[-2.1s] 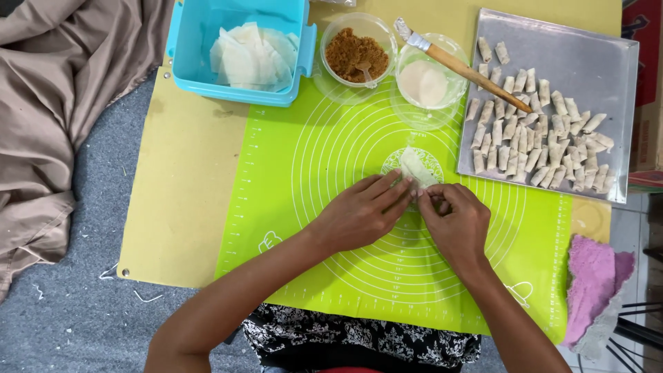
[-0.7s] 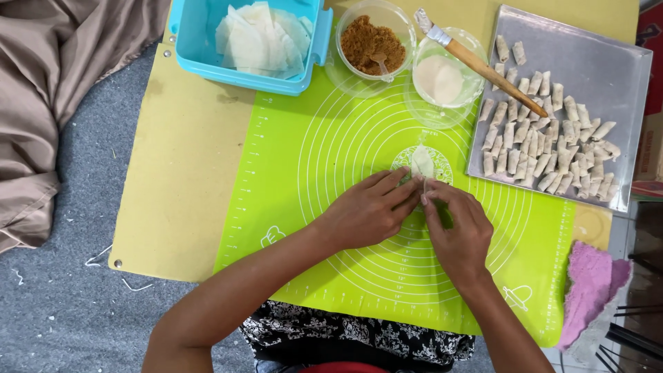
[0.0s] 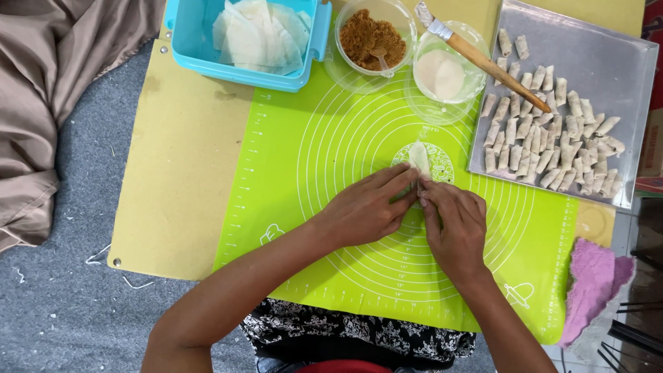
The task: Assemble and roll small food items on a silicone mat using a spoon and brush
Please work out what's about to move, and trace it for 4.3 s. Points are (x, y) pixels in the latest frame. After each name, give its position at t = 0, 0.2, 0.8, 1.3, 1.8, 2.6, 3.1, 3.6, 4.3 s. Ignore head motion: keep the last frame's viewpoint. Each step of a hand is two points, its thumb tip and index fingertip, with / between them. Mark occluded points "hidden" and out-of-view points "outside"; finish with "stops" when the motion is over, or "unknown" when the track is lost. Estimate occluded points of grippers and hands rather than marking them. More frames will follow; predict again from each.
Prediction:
left hand: (403, 212)/(417, 193) (404, 213)/(417, 194) (404, 204)/(416, 195) (427, 193)/(424, 192) (419, 189)/(413, 190) (410, 185)/(413, 189) (412, 189)/(413, 182) (419, 181)/(424, 183) (415, 170)/(416, 172)
right hand: (422, 197)/(423, 195) (424, 197)/(424, 193) (438, 199)/(429, 192) (435, 209)/(437, 194) (436, 194)/(435, 189) (434, 187)/(444, 192) (431, 183)/(430, 180) (440, 180)/(433, 175) (434, 173)/(438, 173)

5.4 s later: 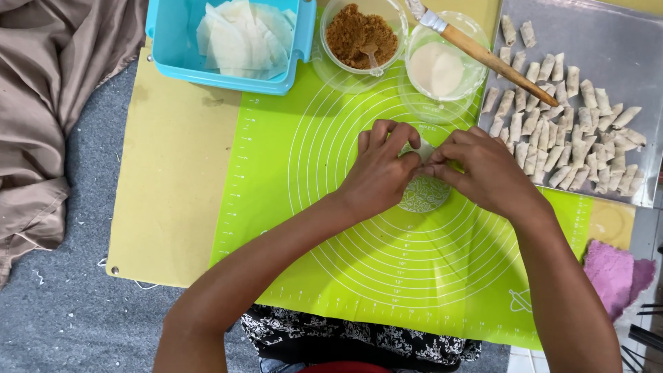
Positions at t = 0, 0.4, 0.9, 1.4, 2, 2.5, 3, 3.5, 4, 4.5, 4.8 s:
small white spring roll wrapper with filling: (425, 161) (425, 155) (426, 153) (422, 156) (427, 159) (425, 159) (428, 157) (427, 154) (427, 146) (424, 148) (423, 150)
left hand: (417, 169)/(409, 171) (414, 169)/(410, 164) (419, 157)/(412, 161) (417, 165)/(408, 169) (419, 169)/(417, 165) (416, 163)/(413, 167) (417, 155)/(417, 160) (417, 155)/(416, 162) (410, 149)/(422, 147) (407, 150)/(413, 151) (419, 156)/(412, 154)
right hand: (432, 172)/(436, 167) (430, 166)/(430, 167) (428, 166)/(432, 162) (429, 166)/(426, 166) (435, 166)/(432, 166) (432, 165)/(431, 164) (430, 161)/(434, 157) (437, 152)/(436, 154) (435, 153)/(431, 153) (434, 150)/(430, 143) (434, 152)/(431, 149)

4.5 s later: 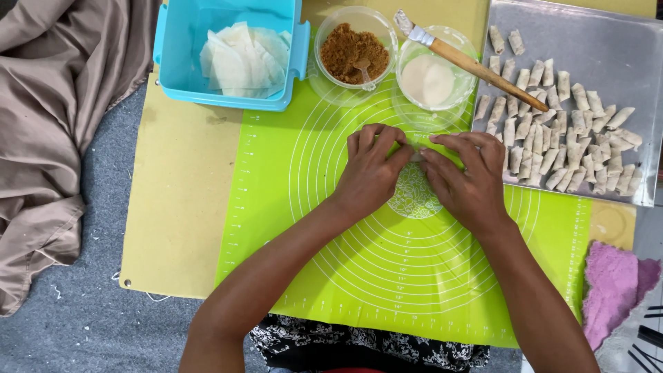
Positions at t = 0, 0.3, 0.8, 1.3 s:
small white spring roll wrapper with filling: (417, 155) (416, 158) (421, 162) (437, 182)
left hand: (401, 158)/(407, 159) (412, 164)/(406, 162) (411, 165)/(409, 164) (420, 190)/(427, 176)
right hand: (426, 157)/(422, 151) (427, 159)/(424, 156) (426, 170)/(428, 166) (456, 196)/(449, 175)

